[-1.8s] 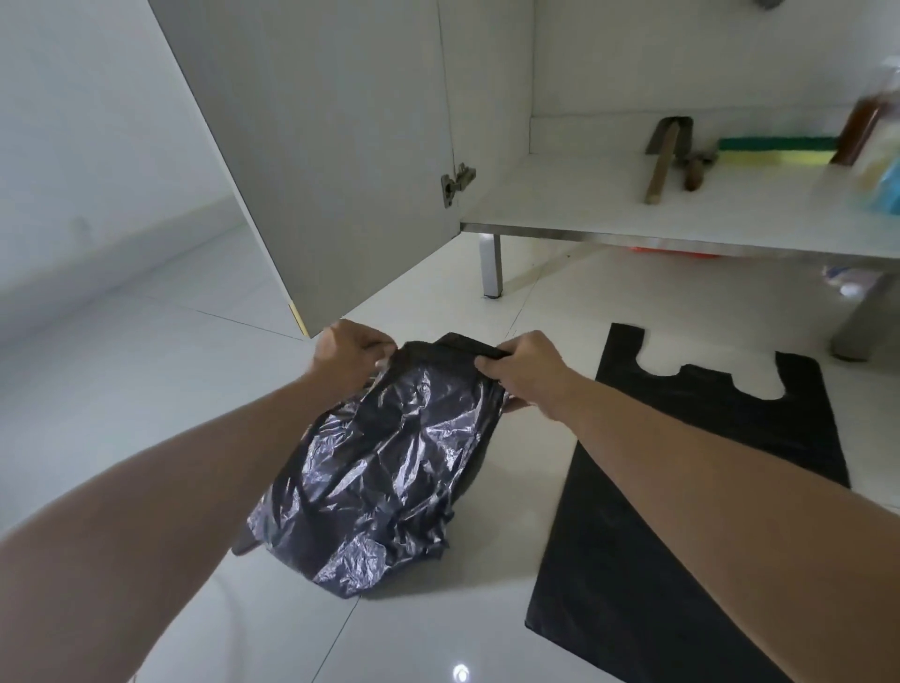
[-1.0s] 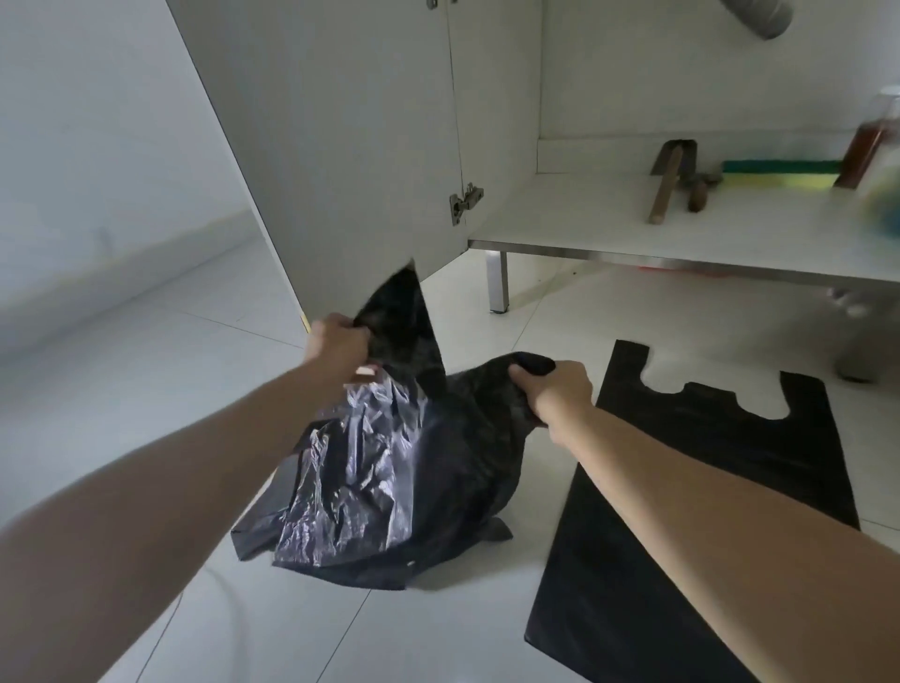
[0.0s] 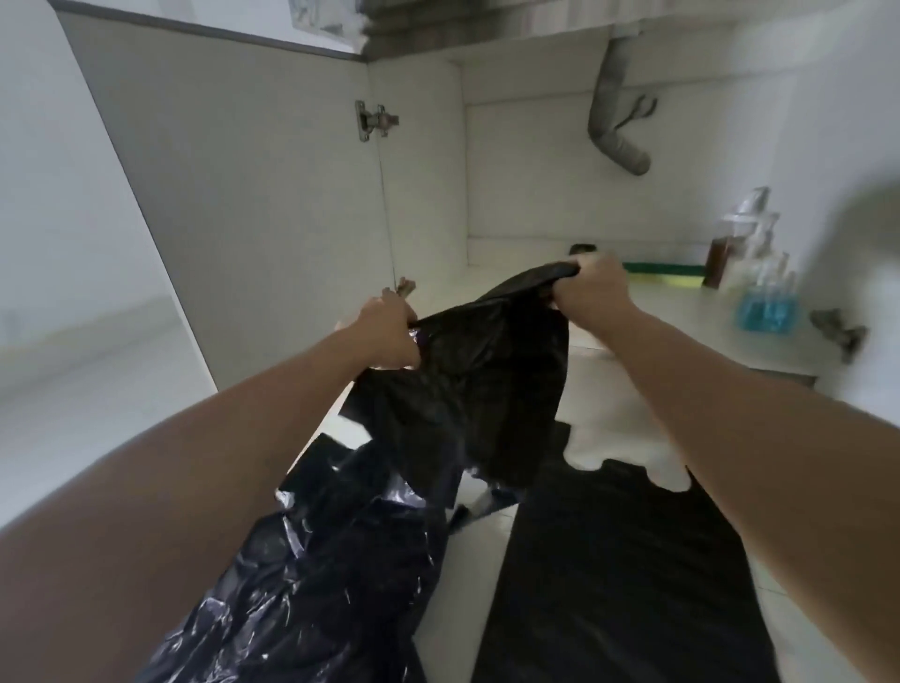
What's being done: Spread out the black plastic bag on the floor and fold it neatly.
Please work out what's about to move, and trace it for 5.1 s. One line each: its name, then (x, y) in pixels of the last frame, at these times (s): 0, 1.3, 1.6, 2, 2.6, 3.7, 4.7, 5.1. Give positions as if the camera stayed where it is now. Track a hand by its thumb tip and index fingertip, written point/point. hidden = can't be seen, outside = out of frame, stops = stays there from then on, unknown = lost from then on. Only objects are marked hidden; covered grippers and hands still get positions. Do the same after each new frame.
black plastic bag: (471, 387) (662, 500) (663, 572) (644, 610) (632, 639) (627, 630) (631, 631) (630, 623)
left hand: (411, 359)/(408, 347) (539, 570)/(544, 567) (508, 620)/(532, 620) outside outside outside/(574, 662) (605, 672)/(594, 601) (614, 648)/(604, 585)
right hand: (551, 291)/(542, 292) (862, 579)/(873, 586) (796, 674)/outside outside outside outside outside/(672, 642) (689, 643)/(702, 596)

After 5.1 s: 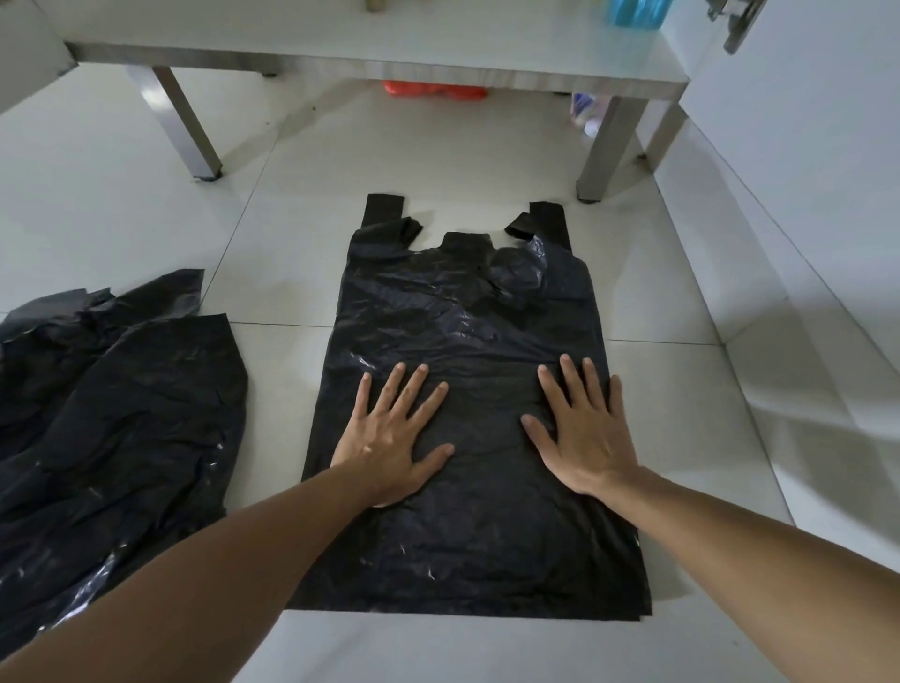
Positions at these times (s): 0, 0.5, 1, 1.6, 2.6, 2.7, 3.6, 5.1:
black plastic bag: (471, 408) (473, 392) (482, 369) (474, 344) (470, 344) (466, 333) stops
left hand: (452, 442)/(444, 378) (456, 421)/(444, 367) (472, 355)/(454, 302) (471, 354)/(453, 301) (470, 355)/(452, 305) (470, 355)/(453, 302) (376, 226)/(346, 230) (425, 251)/(388, 217)
right hand: (527, 411)/(542, 362) (529, 354)/(541, 314) (563, 250)/(576, 243) (546, 217)/(560, 219) (532, 234)/(540, 217) (529, 237)/(538, 212) (483, 312)/(493, 281) (482, 313)/(493, 279)

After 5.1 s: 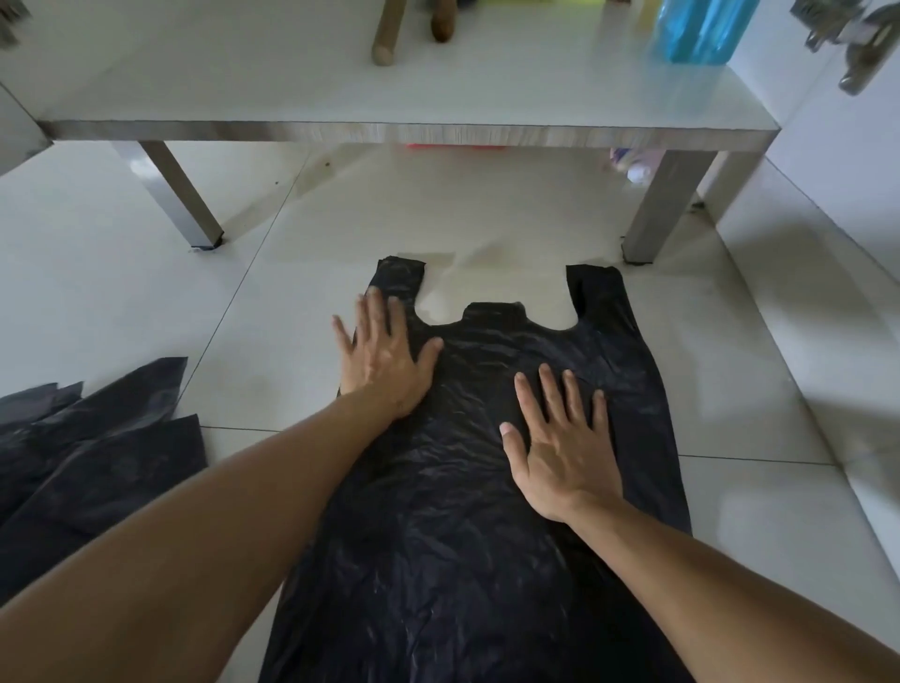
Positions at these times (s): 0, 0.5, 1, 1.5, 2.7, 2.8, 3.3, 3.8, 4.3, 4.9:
black plastic bag: (481, 504) (495, 503) (498, 528) (499, 584) (494, 680) outside (504, 681) stops
black plastic bag: (98, 486) (98, 486) (98, 486) (98, 486) (98, 486) (98, 486) (156, 517) (142, 528) (333, 228) (563, 147)
left hand: (438, 339)/(394, 296) (467, 399)/(446, 345) (467, 396)/(436, 367) (458, 580)/(434, 488) (359, 657)/(313, 611) (353, 655)/(300, 604) outside unknown
right hand: (508, 422)/(522, 370) (576, 369)/(588, 331) (564, 470)/(577, 421) (567, 548)/(582, 473) (696, 657)/(722, 597) (685, 656)/(711, 600) (367, 656)/(405, 556) outside outside unknown

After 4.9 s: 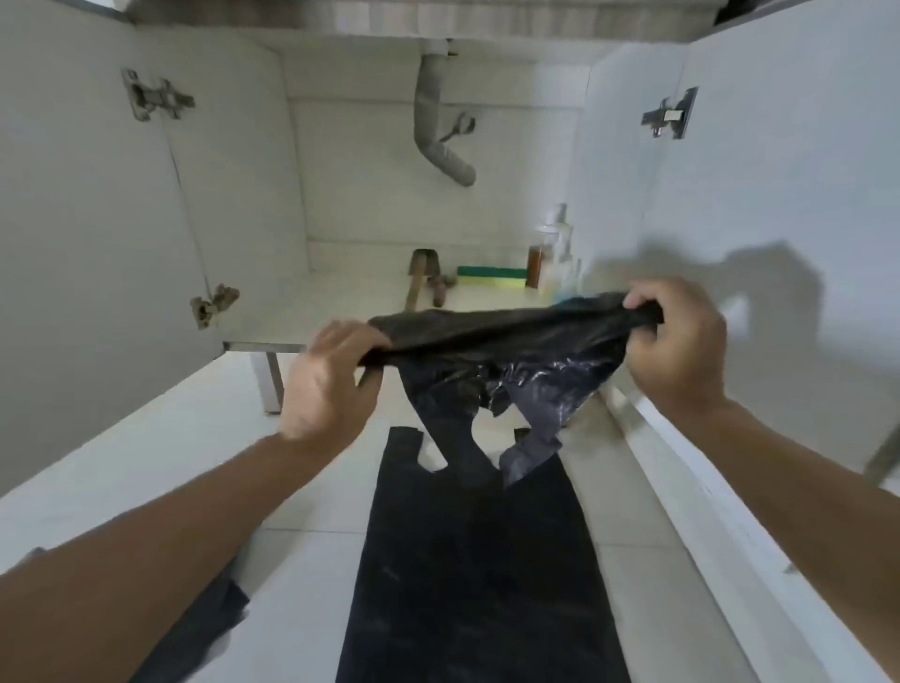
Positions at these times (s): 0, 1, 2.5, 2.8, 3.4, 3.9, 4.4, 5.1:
black plastic bag: (506, 359) (479, 558) (481, 603) (481, 605) (481, 608) (479, 630) (480, 648) (477, 668)
left hand: (369, 362)/(382, 343) outside outside/(437, 644) outside/(423, 649) outside/(442, 614) (469, 655)/(453, 588) (451, 552)/(421, 511) (471, 582)/(452, 533)
right hand: (654, 334)/(631, 305) outside outside/(522, 646) outside/(555, 654) outside/(539, 636) (534, 666)/(539, 612) (534, 668)/(538, 612) (502, 532)/(504, 498)

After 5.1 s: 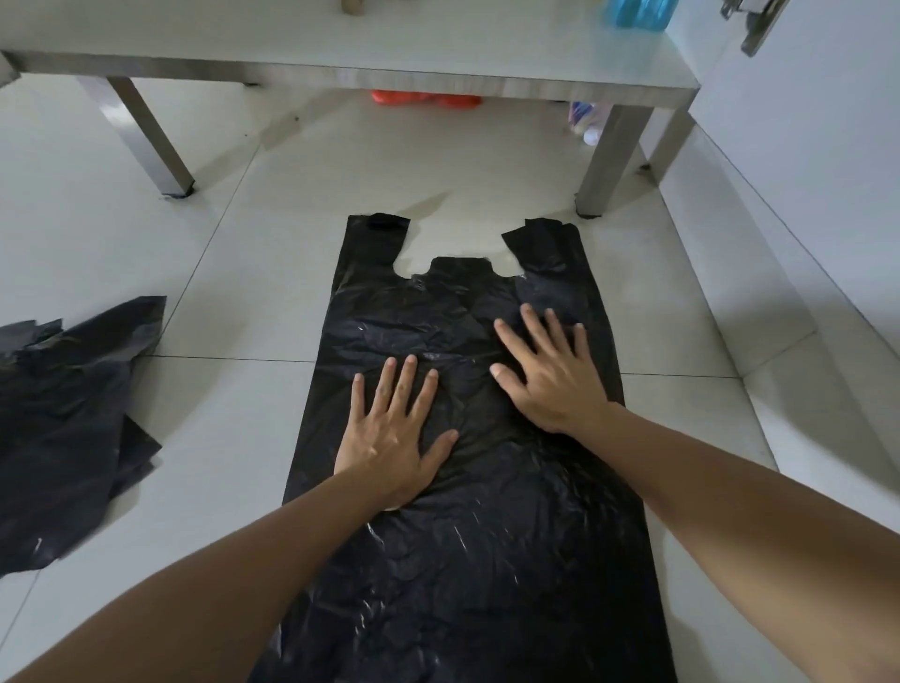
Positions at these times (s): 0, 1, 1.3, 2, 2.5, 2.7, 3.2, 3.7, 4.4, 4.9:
black plastic bag: (464, 458) (465, 429) (466, 427) (467, 422) (468, 419) (466, 419) (458, 416) (465, 438) (470, 459) (473, 459)
left hand: (453, 427)/(429, 364) (452, 350)/(420, 297) (452, 349)/(421, 299) (452, 348)/(418, 295) (437, 314)/(408, 274) (414, 285)/(377, 250) (398, 247)/(360, 215) (455, 355)/(428, 305) (412, 459)/(391, 392) (414, 597)/(405, 501)
right hand: (498, 362)/(504, 317) (540, 241)/(561, 251) (570, 228)/(576, 230) (519, 263)/(562, 229) (487, 325)/(522, 290) (487, 325)/(523, 289) (485, 325)/(522, 288) (490, 327)/(522, 291) (522, 419)/(537, 368) (516, 579)/(523, 492)

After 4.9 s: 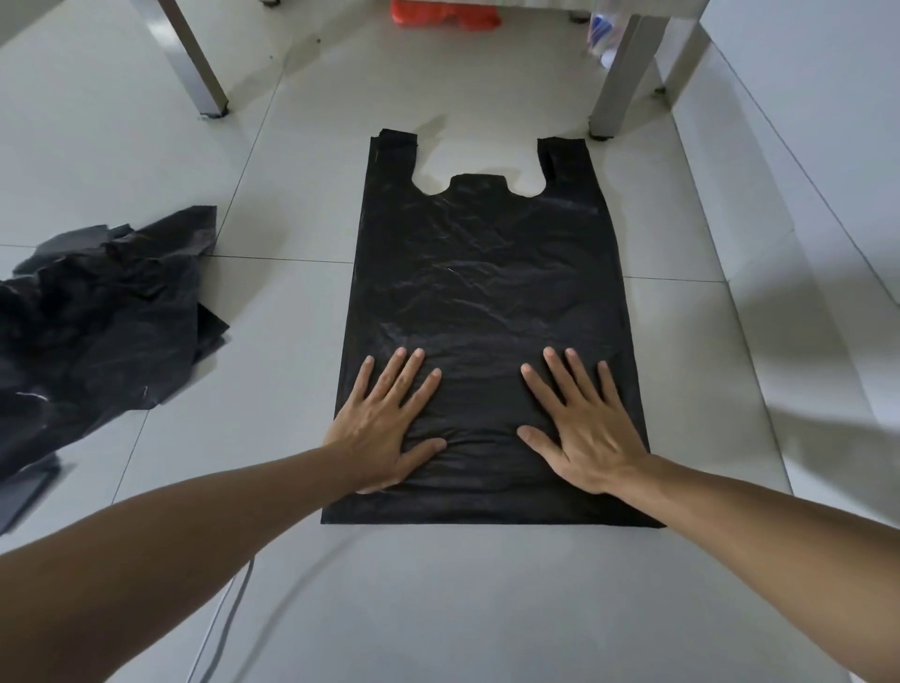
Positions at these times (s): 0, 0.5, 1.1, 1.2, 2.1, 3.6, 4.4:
black plastic bag: (96, 338) (96, 338) (97, 341) (108, 345) (165, 314) (282, 144) outside
left hand: (441, 436)/(432, 371) (403, 424)/(388, 342) (142, 383)/(127, 363) (160, 388)/(128, 365) outside outside unknown
right hand: (522, 424)/(530, 367) (534, 406)/(551, 338) (277, 334)/(310, 316) (259, 333)/(289, 317) (183, 241)/(183, 173) outside outside

